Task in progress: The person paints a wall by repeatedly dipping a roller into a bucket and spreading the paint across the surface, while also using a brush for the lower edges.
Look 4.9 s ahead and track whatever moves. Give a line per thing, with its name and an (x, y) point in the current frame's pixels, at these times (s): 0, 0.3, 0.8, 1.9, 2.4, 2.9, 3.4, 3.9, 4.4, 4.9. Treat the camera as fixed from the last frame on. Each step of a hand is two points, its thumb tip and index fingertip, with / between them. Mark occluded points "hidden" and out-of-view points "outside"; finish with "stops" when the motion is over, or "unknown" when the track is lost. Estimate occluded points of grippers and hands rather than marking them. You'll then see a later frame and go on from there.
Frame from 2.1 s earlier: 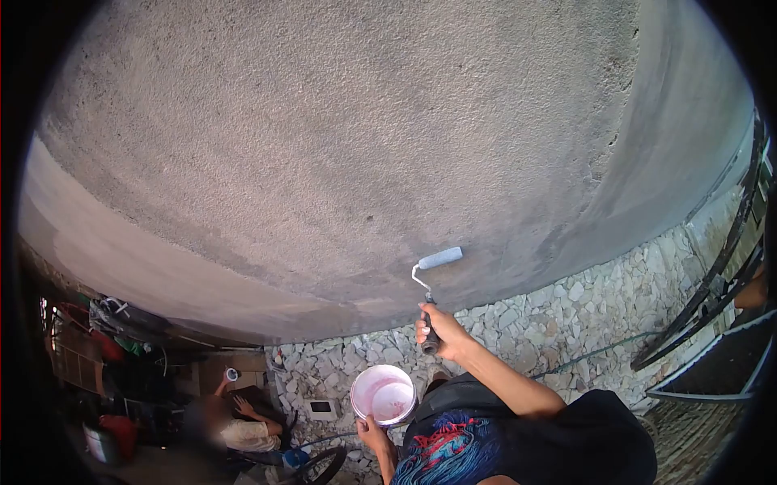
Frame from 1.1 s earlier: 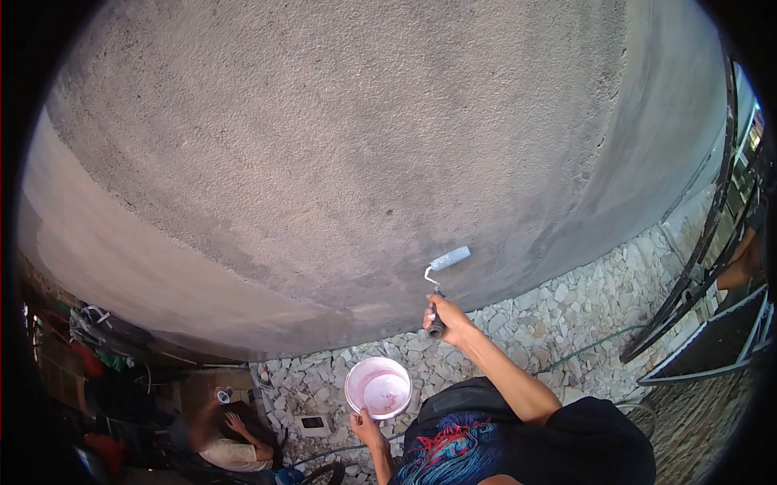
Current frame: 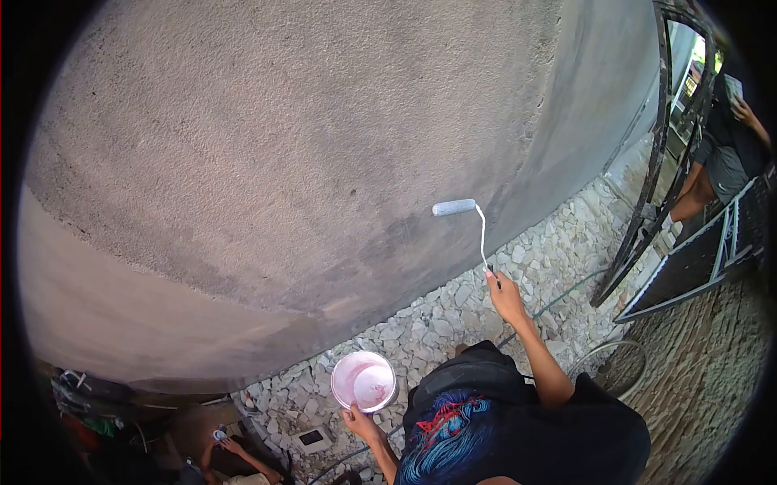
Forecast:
small paint roller: (482, 234) (470, 229) (474, 221) (457, 239) (454, 234) (483, 270) (486, 246) (490, 350) (466, 360) (425, 369)
white plastic paint bucket: (364, 381) (364, 381) (396, 359) (416, 357) (397, 368) (395, 349) (419, 343) (453, 356) (444, 352) (411, 354)
left hand: (351, 405)/(355, 409) (351, 404)/(356, 408) (388, 386)/(391, 388) (410, 384)/(416, 390) (390, 393)/(396, 401) (387, 378)/(392, 390) (420, 371)/(427, 383) (456, 378)/(463, 392) (439, 377)/(442, 389) (404, 380)/(406, 387)
right hand: (487, 275)/(493, 283) (486, 260)/(485, 271) (481, 247)/(486, 257) (455, 254)/(457, 262) (455, 253)/(456, 261) (497, 295)/(497, 301) (535, 278)/(523, 277) (530, 310)/(514, 308) (511, 330)/(490, 328) (462, 354)/(442, 349)

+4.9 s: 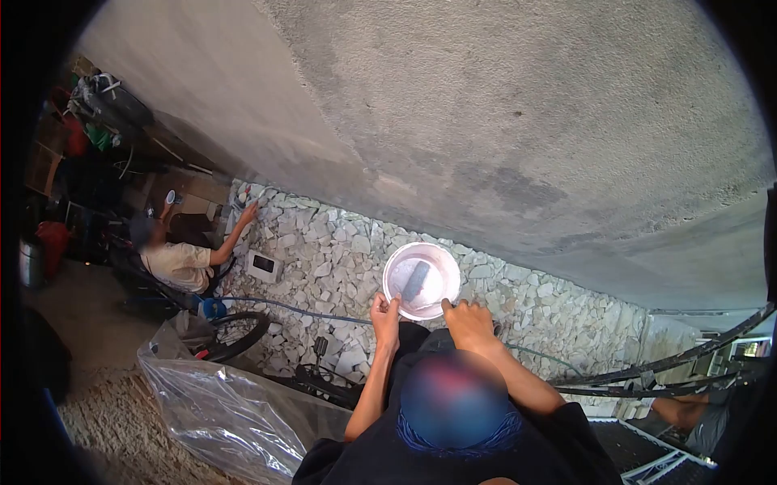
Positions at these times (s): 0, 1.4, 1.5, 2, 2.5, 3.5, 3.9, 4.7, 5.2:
small paint roller: (425, 306) (466, 327) (489, 339) (548, 369) (506, 339) (544, 300) (614, 300) (623, 272) (620, 271)
white plastic paint bucket: (421, 280) (449, 297) (468, 309) (508, 334) (477, 309) (501, 267) (498, 290) (493, 313) (504, 301)
left hand: (394, 295)/(390, 303) (426, 314)/(426, 309) (442, 323)/(440, 322) (484, 345)/(477, 350) (452, 320)/(444, 325) (475, 271)/(469, 274) (483, 304)/(479, 304) (481, 336)/(476, 329) (490, 323)/(485, 318)
right hand: (464, 324)/(453, 304) (475, 358)/(479, 345) (496, 363)/(501, 352) (554, 384)/(559, 377) (514, 362)/(521, 355) (537, 362)/(538, 365) (600, 332)/(588, 336) (617, 295)/(610, 297) (613, 291)/(608, 295)

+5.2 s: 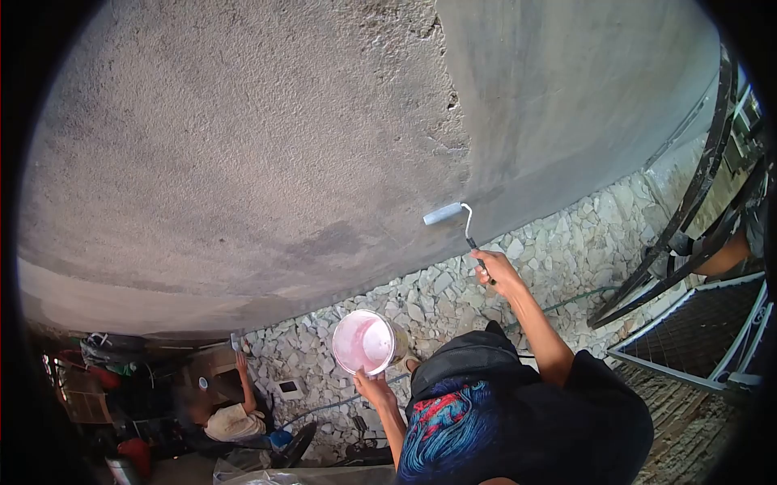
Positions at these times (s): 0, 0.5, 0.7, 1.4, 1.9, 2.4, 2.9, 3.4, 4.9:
small paint roller: (467, 224) (470, 225) (491, 215) (485, 216) (495, 198) (521, 188) (512, 200) (507, 206) (483, 220)
white plastic paint bucket: (368, 342) (373, 338) (370, 342) (376, 333) (376, 340) (385, 333) (388, 334) (386, 343) (379, 348)
left hand: (359, 369)/(360, 365) (362, 363)/(364, 359) (361, 367)/(361, 361) (368, 359)/(366, 353) (369, 367)/(369, 363) (376, 360)/(376, 354) (376, 361)/(376, 355) (377, 368)/(374, 362) (372, 375)/(372, 370)
right hand: (475, 252)/(474, 259) (477, 258)/(476, 264) (497, 255)/(497, 262) (487, 245)/(488, 250) (513, 241)/(506, 245) (537, 242)/(525, 238) (522, 239)/(522, 246) (514, 241)/(512, 246) (486, 254)/(486, 258)

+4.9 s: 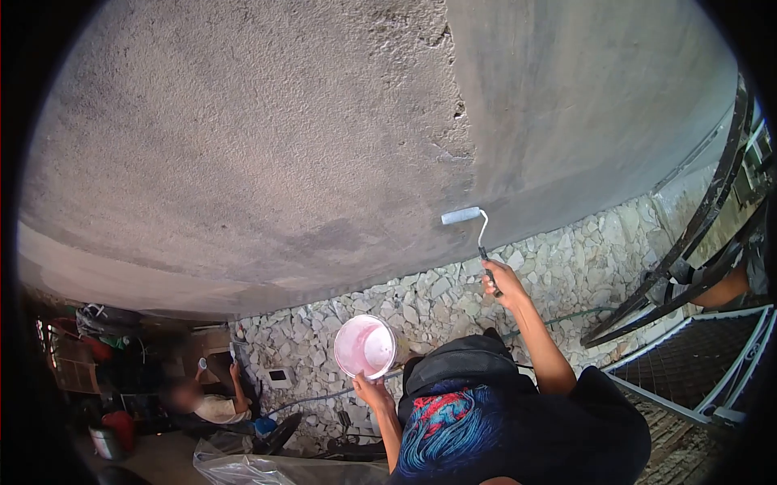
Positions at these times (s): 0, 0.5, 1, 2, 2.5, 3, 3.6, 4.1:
small paint roller: (482, 230) (472, 235) (469, 233) (437, 231) (428, 230) (425, 239) (437, 228) (437, 228)
white plastic paint bucket: (368, 347) (353, 347) (346, 366) (343, 370) (332, 359) (336, 366) stops
left hand: (358, 372)/(358, 367) (346, 374)/(345, 368) (344, 392)/(345, 386) (338, 396)/(338, 391) (327, 385)/(328, 380) (328, 392)/(331, 386) (335, 397)/(338, 392) (336, 392)/(336, 388)
right hand: (481, 264)/(482, 269) (467, 253)/(467, 257) (471, 259)/(471, 260) (439, 272)/(438, 273) (428, 269)/(429, 270) (422, 271)/(422, 272) (443, 282)/(441, 280) (435, 277)/(435, 277)

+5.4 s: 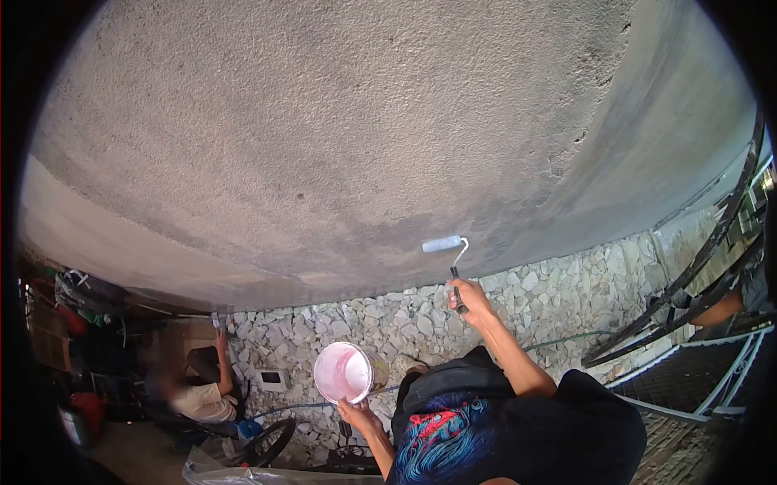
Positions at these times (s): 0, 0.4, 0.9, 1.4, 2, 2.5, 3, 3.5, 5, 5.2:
small paint roller: (460, 255) (455, 263) (378, 254) (286, 232) (261, 204) (248, 207) (204, 211) (143, 173) (148, 196) (190, 230)
white plastic paint bucket: (347, 373) (329, 364) (296, 360) (286, 367) (283, 376) (282, 379) (290, 399) (282, 401) (214, 339) (204, 346)
left hand: (340, 399)/(339, 394) (320, 387)/(321, 383) (291, 385)/(294, 384) (284, 391)/(286, 391) (282, 398)/(283, 395) (283, 403)/(284, 399) (293, 420)/(294, 417) (286, 424)/(287, 420) (210, 361)/(212, 361) (200, 365)/(201, 363)
right hand: (451, 285)/(451, 287) (442, 291)/(441, 294) (373, 325)/(377, 308) (297, 305)/(303, 309) (263, 268)/(267, 275) (258, 270)/(268, 281) (212, 270)/(224, 282) (165, 247)/(180, 259) (154, 249)/(168, 262) (189, 269)/(200, 282)

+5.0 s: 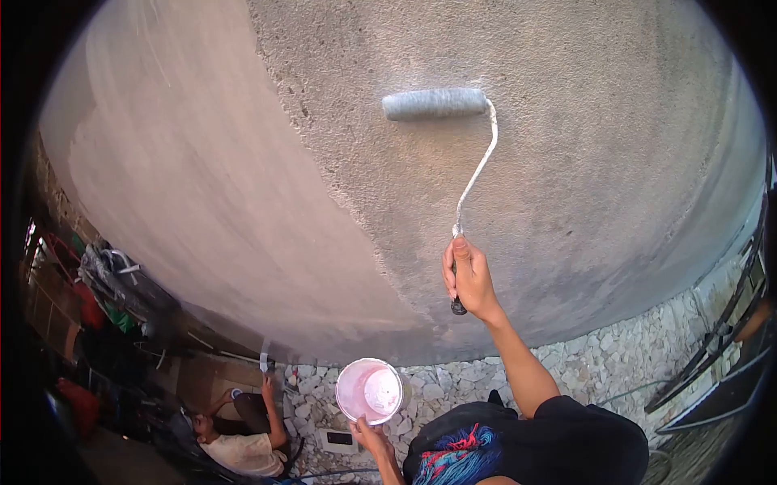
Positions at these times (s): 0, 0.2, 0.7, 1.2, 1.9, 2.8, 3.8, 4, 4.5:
small paint roller: (476, 173) (469, 240) (461, 162) (424, 277) (412, 253) (409, 227) (422, 193) (421, 179) (414, 219)
white plastic paint bucket: (370, 390) (340, 399) (313, 403) (315, 405) (318, 400) (319, 397) (325, 396) (324, 392) (319, 394)
left hand: (361, 418)/(360, 417) (331, 422)/(329, 420) (303, 424)/(303, 422) (302, 425)/(304, 424) (306, 419)/(306, 416) stops
right hand: (462, 244)/(452, 269) (454, 287)/(445, 308) (453, 226)/(437, 261) (410, 316)/(409, 339) (391, 298)/(392, 320) (383, 282)/(386, 303) (399, 248)/(400, 278) (398, 235)/(402, 262) (399, 268)/(394, 293)

